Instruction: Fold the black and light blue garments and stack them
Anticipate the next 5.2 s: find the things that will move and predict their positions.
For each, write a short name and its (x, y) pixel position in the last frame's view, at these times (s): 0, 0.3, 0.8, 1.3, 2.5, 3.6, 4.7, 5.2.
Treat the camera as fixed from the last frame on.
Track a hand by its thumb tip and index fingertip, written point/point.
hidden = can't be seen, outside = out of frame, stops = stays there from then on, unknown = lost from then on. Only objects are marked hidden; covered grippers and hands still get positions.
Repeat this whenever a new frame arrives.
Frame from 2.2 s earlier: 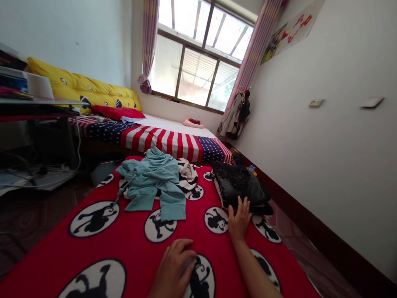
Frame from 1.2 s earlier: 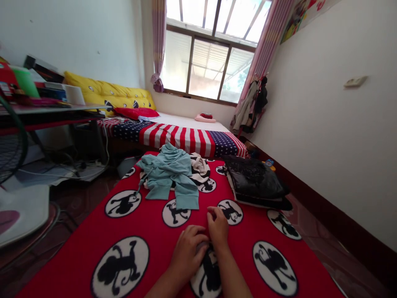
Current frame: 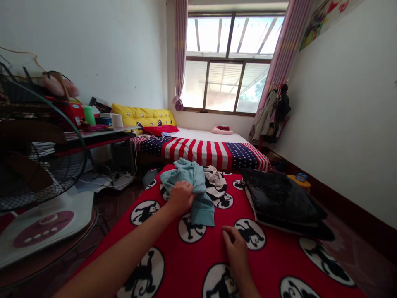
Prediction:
light blue hoodie: (187, 181) (184, 230) (178, 230) (217, 267) (232, 266) outside outside outside
left hand: (194, 197)/(193, 198) outside/(212, 288) (208, 281)/(212, 279) (185, 253)/(183, 229) (186, 247)/(184, 230) (179, 244)/(179, 245) (137, 229)/(138, 227) (174, 256)/(173, 236)
right hand: (225, 229)/(223, 229) (235, 227)/(227, 224) (207, 235)/(210, 223) (313, 245)/(334, 225) unknown

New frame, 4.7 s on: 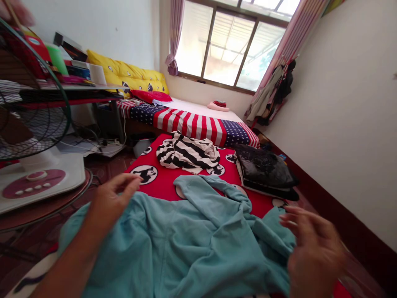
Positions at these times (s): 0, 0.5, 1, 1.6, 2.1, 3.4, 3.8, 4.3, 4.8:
light blue hoodie: (183, 247) (187, 248) (190, 247) (202, 206) (195, 212) (196, 219) (197, 220) (198, 227) (190, 229)
left hand: (143, 183)/(142, 182) (173, 207)/(171, 194) (170, 216)/(165, 205) (181, 159)/(181, 147) (190, 200)/(190, 188) (190, 200)/(187, 191) (188, 204)/(188, 198) (169, 260)/(169, 253) (178, 190)/(180, 185)
right hand: (273, 213)/(273, 202) (245, 237)/(240, 238) (234, 224)/(232, 212) (248, 161)/(254, 155) (234, 190)/(235, 190) (270, 215)/(270, 212) (209, 275)/(206, 239) (196, 292)/(185, 286) (237, 198)/(237, 196)

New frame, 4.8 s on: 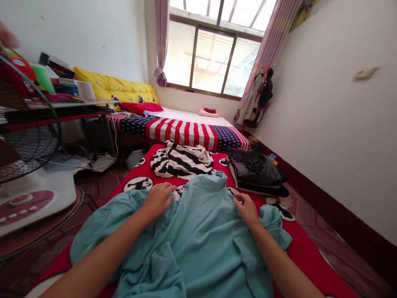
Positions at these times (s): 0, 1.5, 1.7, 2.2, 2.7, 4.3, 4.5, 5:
light blue hoodie: (189, 236) (183, 227) (184, 232) (185, 228) (186, 221) (194, 231) (194, 230) (197, 233)
left hand: (174, 198)/(176, 192) (156, 186)/(153, 185) (157, 186)/(154, 185) (153, 174)/(150, 174) (189, 181)/(192, 175) unknown
right hand: (233, 200)/(232, 198) (231, 169)/(236, 161) (222, 195)/(226, 185) (228, 180)/(231, 179) (219, 175)/(221, 174) (257, 202)/(263, 212) (247, 217)/(251, 217) (272, 207)/(269, 204)

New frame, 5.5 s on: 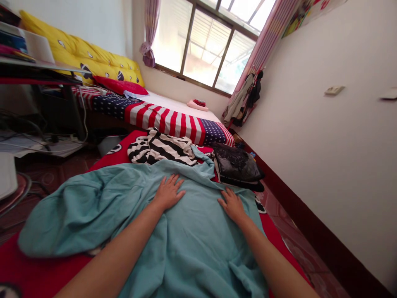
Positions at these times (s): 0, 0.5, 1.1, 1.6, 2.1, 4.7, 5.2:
light blue hoodie: (174, 223) (174, 216) (176, 218) (174, 226) (171, 228) (175, 221) (175, 207)
left hand: (185, 191)/(184, 180) (184, 192)/(179, 173) (186, 196)/(180, 178) (146, 197)/(152, 187) (146, 268)/(151, 261) unknown
right hand: (220, 199)/(220, 192) (193, 182)/(197, 170) (193, 179)/(198, 171) (201, 196)/(203, 186) (202, 198)/(205, 188) (300, 289)/(303, 287) (247, 217)/(251, 218)

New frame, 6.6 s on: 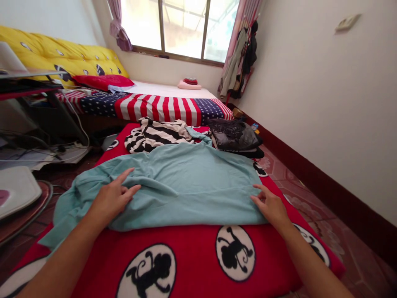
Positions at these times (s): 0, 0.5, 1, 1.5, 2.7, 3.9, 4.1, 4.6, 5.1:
light blue hoodie: (174, 187) (179, 185) (183, 184) (184, 186) (181, 182) (178, 185) stops
left hand: (140, 185)/(135, 169) (159, 175)/(158, 163) (173, 206)/(172, 186) (147, 220)/(160, 207) (196, 215)/(205, 217) (143, 197)/(153, 193) (142, 200)/(152, 198) (140, 195)/(148, 192) (134, 208)/(120, 195)
right hand: (253, 196)/(253, 186) (247, 194)/(251, 192) (233, 203)/(230, 189) (230, 222)/(222, 208) (239, 195)/(239, 193) (262, 189)/(262, 182) (222, 179)/(219, 175) (193, 172)/(194, 174) (191, 172)/(191, 173)

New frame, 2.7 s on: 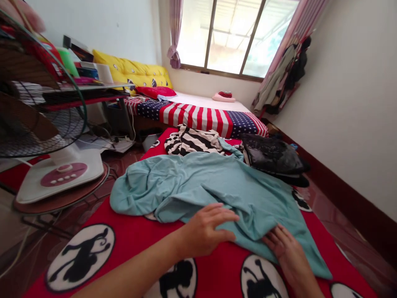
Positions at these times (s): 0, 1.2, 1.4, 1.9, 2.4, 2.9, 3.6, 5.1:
light blue hoodie: (211, 192) (206, 194) (206, 193) (202, 194) (203, 193) (203, 193) (198, 189) (202, 198)
left hand: (227, 233)/(235, 238) (174, 197)/(183, 196) (174, 200)/(182, 200) (172, 194)/(178, 194) (166, 205)/(156, 190) (148, 205)/(148, 202) (217, 199)/(220, 195) (203, 156)/(201, 152)
right hand: (274, 225)/(272, 222) (305, 227)/(305, 218) (254, 200)/(251, 195) (221, 185)/(222, 187) (220, 185)/(221, 186) (218, 187)/(218, 189) (224, 185)/(220, 183) (243, 193)/(240, 190)

